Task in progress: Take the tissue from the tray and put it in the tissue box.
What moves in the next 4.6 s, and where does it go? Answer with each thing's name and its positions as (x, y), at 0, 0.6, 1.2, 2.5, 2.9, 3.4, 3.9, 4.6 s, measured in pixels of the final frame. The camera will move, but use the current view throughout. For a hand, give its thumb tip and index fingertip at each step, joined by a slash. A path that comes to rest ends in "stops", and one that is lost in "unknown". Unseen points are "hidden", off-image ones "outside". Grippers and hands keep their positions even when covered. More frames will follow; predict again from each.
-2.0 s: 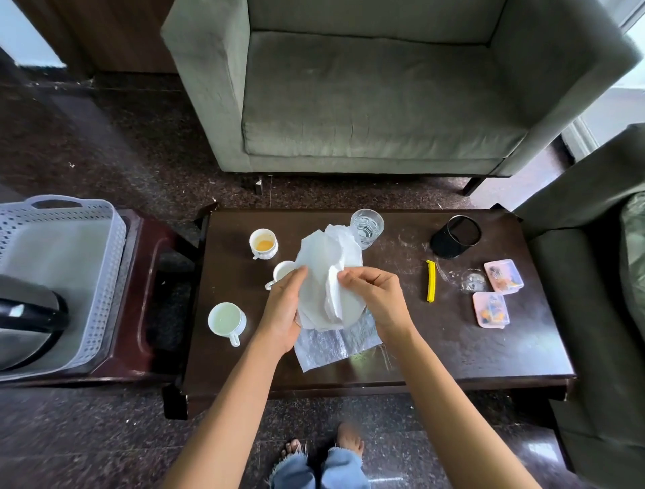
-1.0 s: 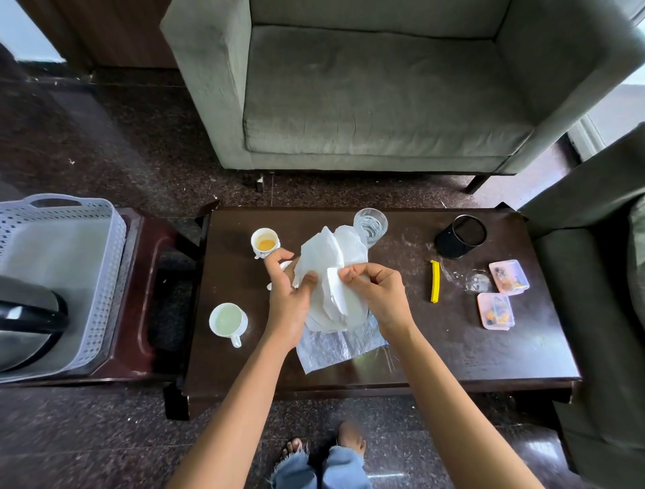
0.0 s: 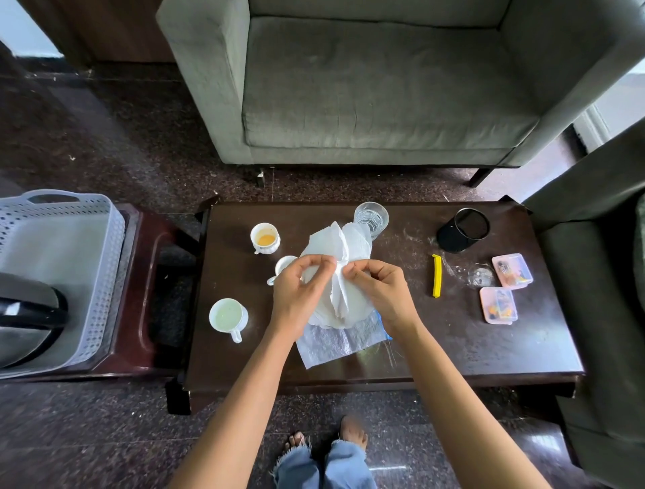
white tissue stack: (338, 275) (337, 277) (336, 269) (355, 247) (399, 248) (487, 192) (485, 201) (473, 212)
left hand: (332, 258)/(336, 260) (333, 257)/(324, 267) (311, 254)/(310, 246) (347, 237)/(340, 233) (395, 240)/(382, 233) (477, 189)/(469, 193) (479, 198)/(467, 203) (475, 214)/(462, 219)
right hand: (347, 267)/(343, 275) (346, 271)/(342, 275) (387, 242)/(353, 260) (374, 249)/(378, 251) (418, 250)/(419, 254) (502, 211)/(498, 211) (496, 216)/(497, 215) (469, 226)/(475, 229)

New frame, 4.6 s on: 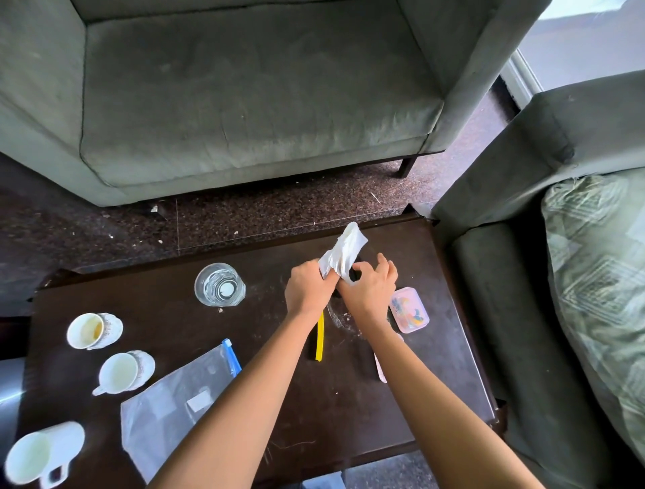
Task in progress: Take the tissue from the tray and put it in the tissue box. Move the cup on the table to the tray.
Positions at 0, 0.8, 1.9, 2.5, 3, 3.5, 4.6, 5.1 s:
white cup with yellow tea: (94, 331) (94, 331) (94, 331) (94, 331) (87, 335) outside outside outside
left hand: (336, 264)/(328, 267) (329, 265)/(325, 275) (92, 294)/(99, 295) outside outside outside outside outside
right hand: (339, 273)/(353, 270) (353, 273)/(356, 283) (178, 287)/(184, 257) (65, 360)/(73, 313) (90, 347)/(75, 319) outside outside outside

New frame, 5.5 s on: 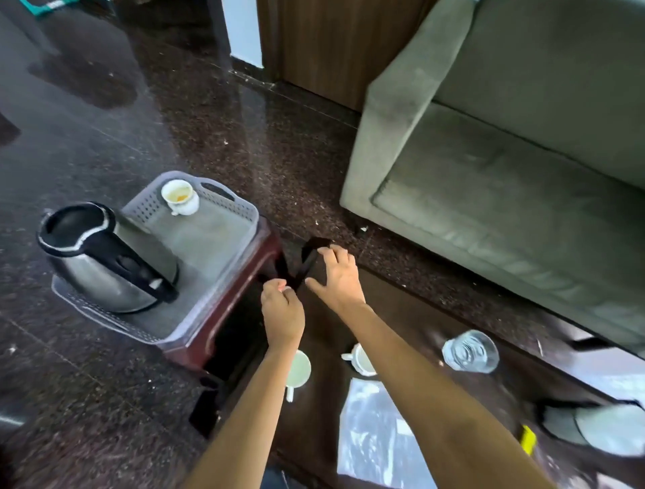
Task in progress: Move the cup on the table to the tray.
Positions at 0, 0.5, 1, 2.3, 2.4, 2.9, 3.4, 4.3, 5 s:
small white cup: (363, 359) (360, 353) (322, 285) (204, 208) stops
tall white mug: (297, 369) (297, 369) (297, 369) (297, 369) (297, 369) (297, 369) (297, 369) (267, 288) (226, 215)
left hand: (283, 287)/(282, 280) (327, 353)/(324, 344) (280, 309)/(280, 301) (189, 224)/(188, 220) (189, 222)/(188, 218) (215, 253)/(213, 246) (245, 339)/(246, 327) (219, 290)/(223, 282) (202, 233)/(203, 228)
right hand: (308, 279)/(321, 250) (361, 378)/(363, 340) (313, 302)/(328, 271) (207, 216)/(197, 188) (208, 212)/(197, 180) (247, 244)/(243, 214) (291, 376)/(274, 334) (279, 307)/(257, 269) (231, 230)/(215, 197)

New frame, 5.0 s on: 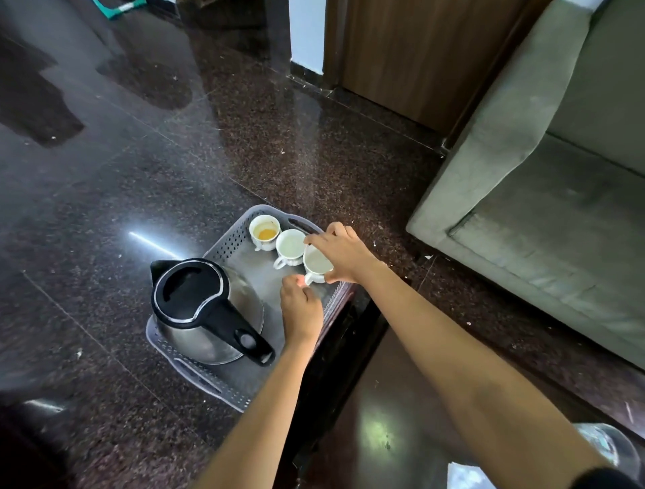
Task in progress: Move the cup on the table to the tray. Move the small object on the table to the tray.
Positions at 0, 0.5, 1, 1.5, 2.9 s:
left hand: (301, 286)/(299, 278) (308, 282)/(308, 275) (396, 331)/(396, 319) (556, 466)/(552, 447) outside
right hand: (325, 279)/(310, 241) (324, 282)/(318, 235) (428, 332)/(438, 284) (594, 487)/(598, 447) outside

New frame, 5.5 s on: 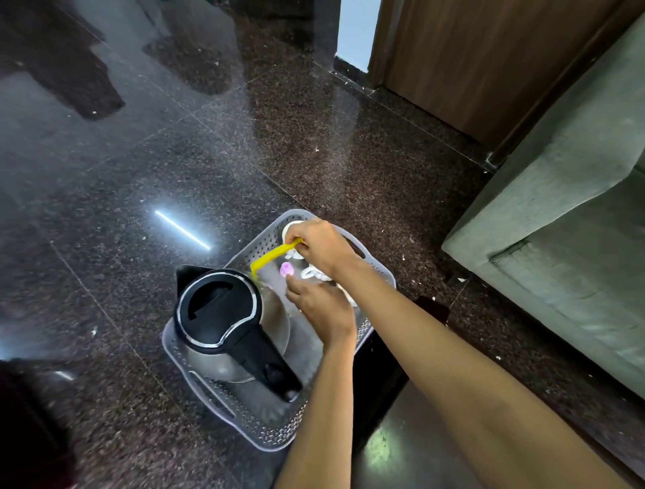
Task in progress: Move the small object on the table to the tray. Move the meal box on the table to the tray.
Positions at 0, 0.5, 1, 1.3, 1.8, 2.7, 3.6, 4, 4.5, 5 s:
right hand: (303, 249)/(291, 246) (284, 260)/(263, 252) (344, 244)/(340, 226) (465, 310)/(472, 292) outside outside outside outside outside outside

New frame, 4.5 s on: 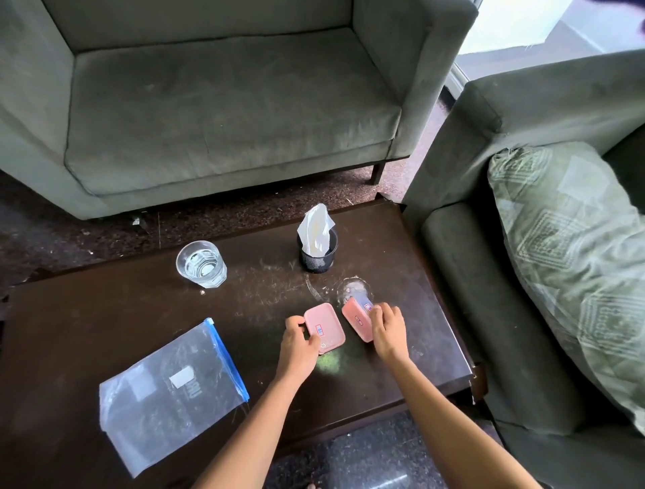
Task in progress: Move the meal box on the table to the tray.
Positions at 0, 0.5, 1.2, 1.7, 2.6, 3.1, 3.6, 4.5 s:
pink meal box: (324, 328) (324, 328) (291, 321) outside outside outside outside hidden
pink meal box: (359, 318) (373, 310) stops
left hand: (311, 334)/(303, 323) (313, 339)/(303, 328) (221, 318)/(214, 307) outside outside outside outside (206, 338)/(208, 328)
right hand: (379, 310)/(368, 318) (401, 306)/(398, 317) (285, 334)/(311, 311) (14, 316)/(22, 264) outside outside outside (309, 313)/(311, 294)

